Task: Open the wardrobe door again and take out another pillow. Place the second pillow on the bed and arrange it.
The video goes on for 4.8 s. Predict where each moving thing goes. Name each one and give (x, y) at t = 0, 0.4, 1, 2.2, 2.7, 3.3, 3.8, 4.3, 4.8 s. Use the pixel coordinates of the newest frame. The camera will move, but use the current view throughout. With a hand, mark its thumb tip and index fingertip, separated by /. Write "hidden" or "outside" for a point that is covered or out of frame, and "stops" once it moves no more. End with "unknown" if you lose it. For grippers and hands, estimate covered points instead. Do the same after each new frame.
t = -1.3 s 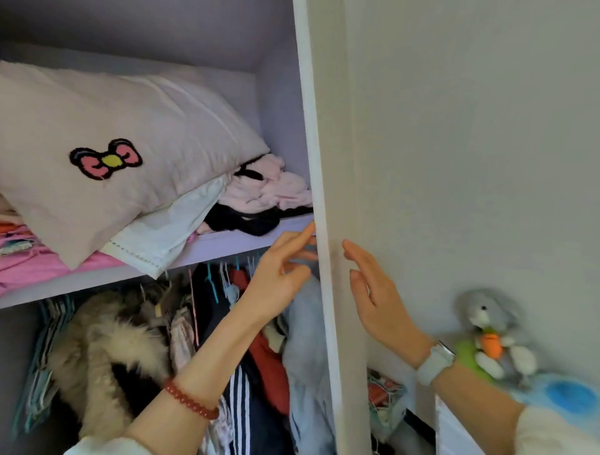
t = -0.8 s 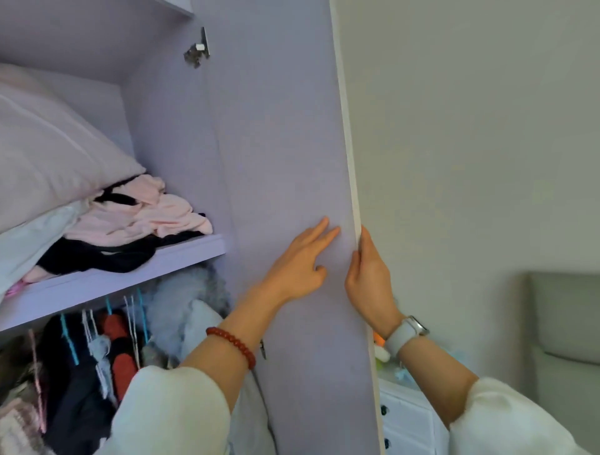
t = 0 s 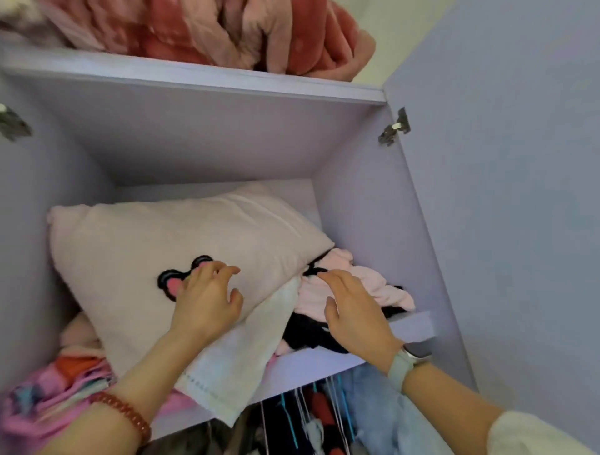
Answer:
pink pillow with bow patch: (183, 267) (192, 265) (172, 282) (222, 384) (268, 363) hidden hidden hidden hidden
left hand: (234, 288)/(236, 267) (194, 242)/(169, 236) (178, 215)/(181, 225) (234, 310)/(222, 279) (343, 270)/(302, 162) outside unknown
right hand: (330, 297)/(319, 270) (235, 253)/(233, 232) (249, 246)/(265, 265) (308, 281)/(313, 267) (372, 252)/(359, 235) outside unknown

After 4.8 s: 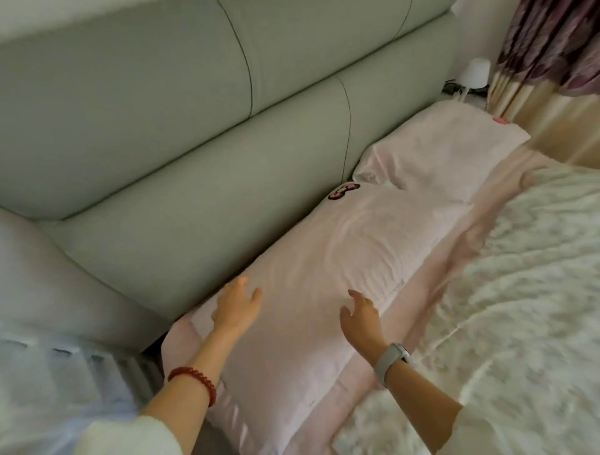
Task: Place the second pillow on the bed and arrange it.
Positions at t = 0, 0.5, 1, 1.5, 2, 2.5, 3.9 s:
pink pillow with bow patch: (309, 291) (321, 290) (329, 276) (345, 276) (325, 272) (316, 279) (327, 284)
left hand: (257, 287)/(246, 278) (272, 269)/(255, 262) (278, 232)/(276, 236) (276, 285)/(262, 283) (251, 265)/(238, 271) (261, 265)/(251, 253) (298, 253)/(290, 237)
right hand: (344, 305)/(349, 286) (352, 306)/(386, 316) (392, 270)/(391, 273) (369, 324)/(402, 342) (363, 329)/(387, 347) (338, 319)/(374, 328) (378, 296)/(399, 292)

